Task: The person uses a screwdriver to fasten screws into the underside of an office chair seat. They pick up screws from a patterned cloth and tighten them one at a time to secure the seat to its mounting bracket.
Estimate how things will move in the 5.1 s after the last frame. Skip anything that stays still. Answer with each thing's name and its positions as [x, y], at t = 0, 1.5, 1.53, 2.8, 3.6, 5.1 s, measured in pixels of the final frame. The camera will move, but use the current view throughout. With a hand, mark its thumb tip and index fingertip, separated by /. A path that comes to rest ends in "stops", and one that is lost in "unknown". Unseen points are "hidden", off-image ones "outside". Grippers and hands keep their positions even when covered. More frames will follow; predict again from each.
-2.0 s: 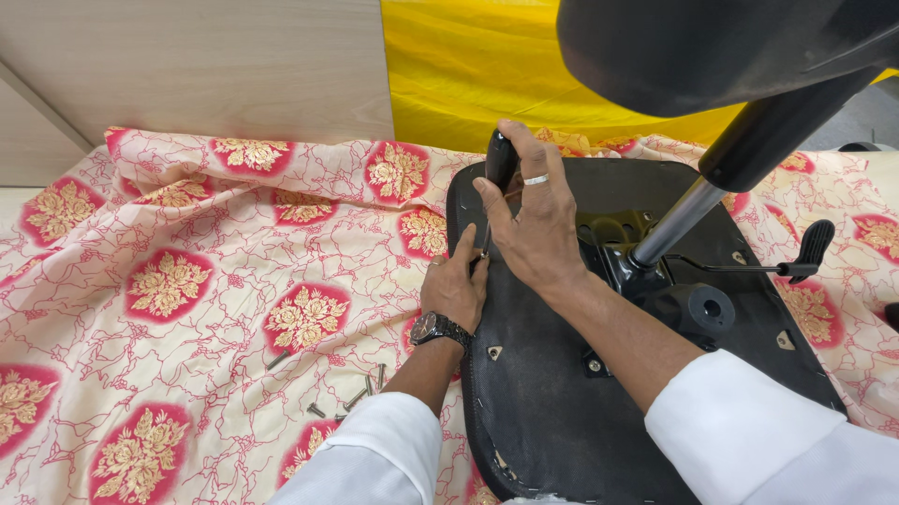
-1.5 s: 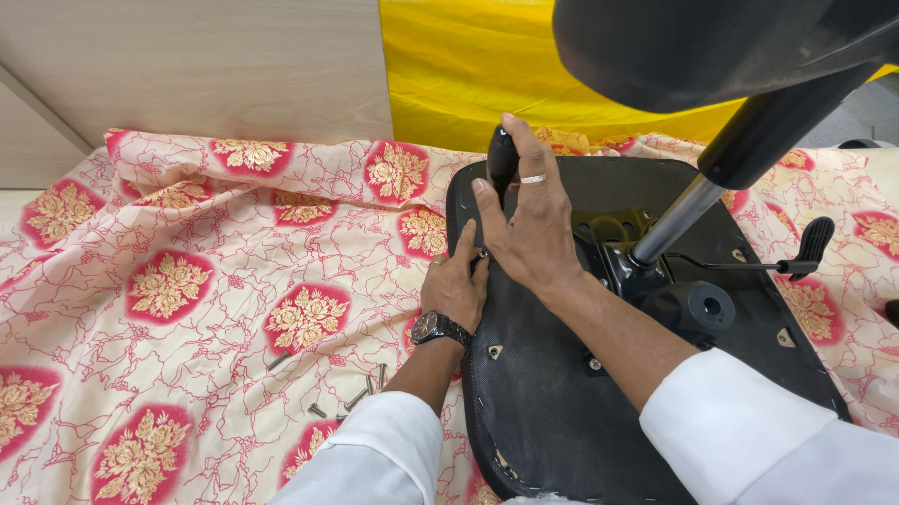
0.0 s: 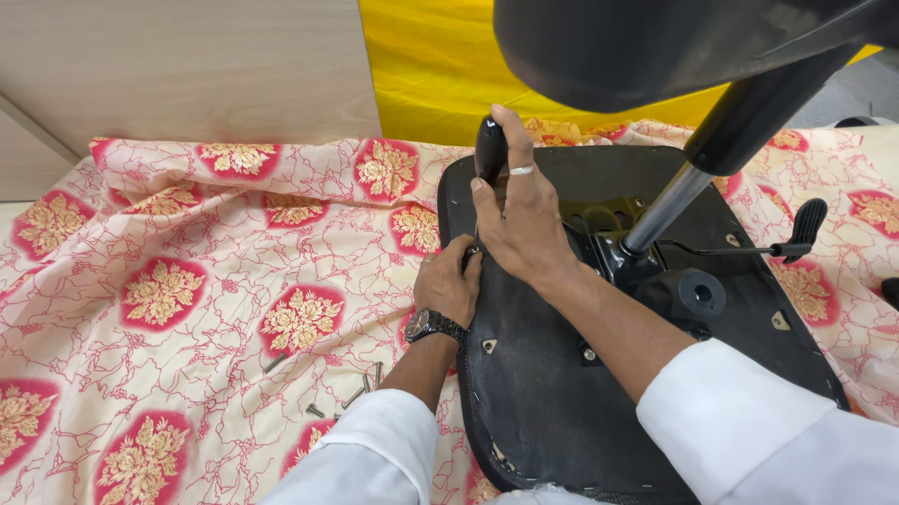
black-handled screwdriver: [489, 164] [487, 175] [488, 173] [486, 180] [496, 185] [485, 186]
right hand: [479, 183]/[502, 110] [473, 193]/[501, 118] [474, 193]/[501, 117] [475, 201]/[499, 118] [479, 202]/[516, 127] [470, 206]/[499, 128]

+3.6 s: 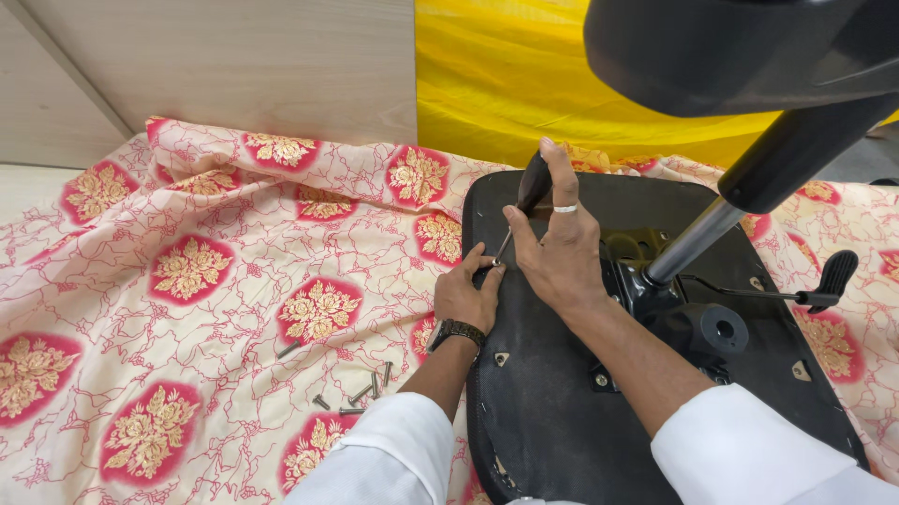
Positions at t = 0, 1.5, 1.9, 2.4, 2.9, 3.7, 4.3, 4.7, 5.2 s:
left hand: [500, 268]/[483, 244] [500, 269]/[490, 258] [499, 269]/[490, 261] [498, 269]/[490, 259] [499, 268]/[491, 259] [495, 268]/[487, 251] [498, 264]/[487, 251] [496, 267]/[486, 249] [498, 267]/[483, 244]
right hand: [510, 212]/[555, 143] [501, 215]/[539, 142] [502, 209]/[542, 136] [505, 211]/[554, 144] [503, 205]/[541, 135] [507, 206]/[553, 137] [510, 203]/[551, 134] [513, 203]/[551, 134] [516, 195]/[540, 132]

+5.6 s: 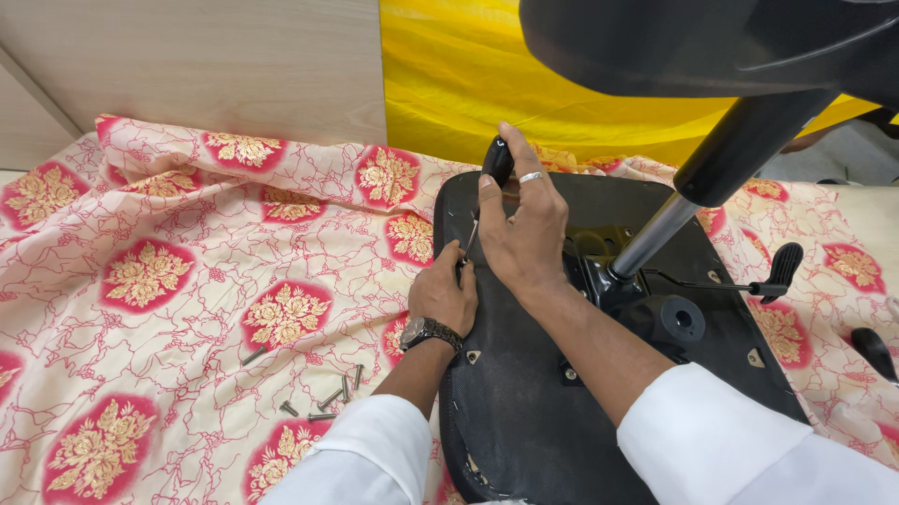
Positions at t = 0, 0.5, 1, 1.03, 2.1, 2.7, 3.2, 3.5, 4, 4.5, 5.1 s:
black-handled screwdriver: [494, 174] [490, 169] [481, 184] [481, 186] [506, 185] [499, 191] [493, 185] [497, 190] stops
right hand: [481, 177]/[504, 122] [481, 171]/[498, 125] [473, 186]/[491, 137] [473, 186]/[491, 137] [499, 177]/[520, 145] [484, 183]/[512, 151] [481, 184]/[503, 149] [477, 188]/[508, 154] [486, 190]/[518, 156] [491, 181]/[515, 148] [486, 185]/[514, 157]

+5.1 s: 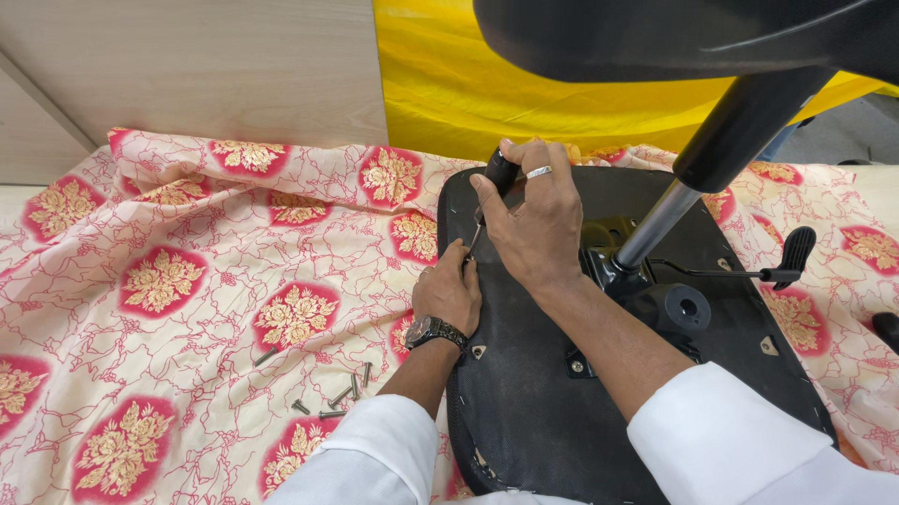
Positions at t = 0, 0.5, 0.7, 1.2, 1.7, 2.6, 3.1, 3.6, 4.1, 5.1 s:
black-handled screwdriver: [494, 185] [488, 187] [486, 180] [496, 187] [484, 186] [476, 176] [481, 179] [473, 187] [486, 185] [470, 189]
right hand: [479, 181]/[506, 151] [471, 185]/[498, 153] [472, 176]/[493, 141] [482, 180]/[512, 150] [468, 185]/[497, 150] [463, 174]/[486, 138] [464, 172]/[490, 145] [457, 189]/[476, 156] [468, 182]/[494, 151] [452, 187]/[479, 164]

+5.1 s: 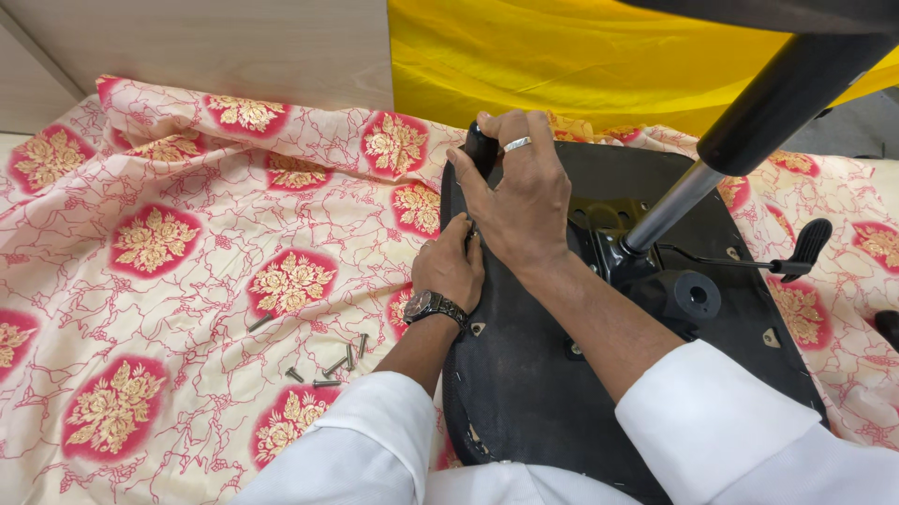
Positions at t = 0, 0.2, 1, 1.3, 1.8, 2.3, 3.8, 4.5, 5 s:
black-handled screwdriver: [479, 159] [489, 144] [494, 154] [495, 159] [507, 156] [504, 161] [498, 162] [497, 166] [501, 158]
right hand: [460, 155]/[490, 131] [469, 135]/[495, 112] [481, 147]/[506, 120] [479, 156]/[505, 125] [494, 144]/[520, 117] [492, 149]/[519, 124] [484, 157]/[506, 123] [478, 162]/[504, 125] [491, 153]/[513, 123]

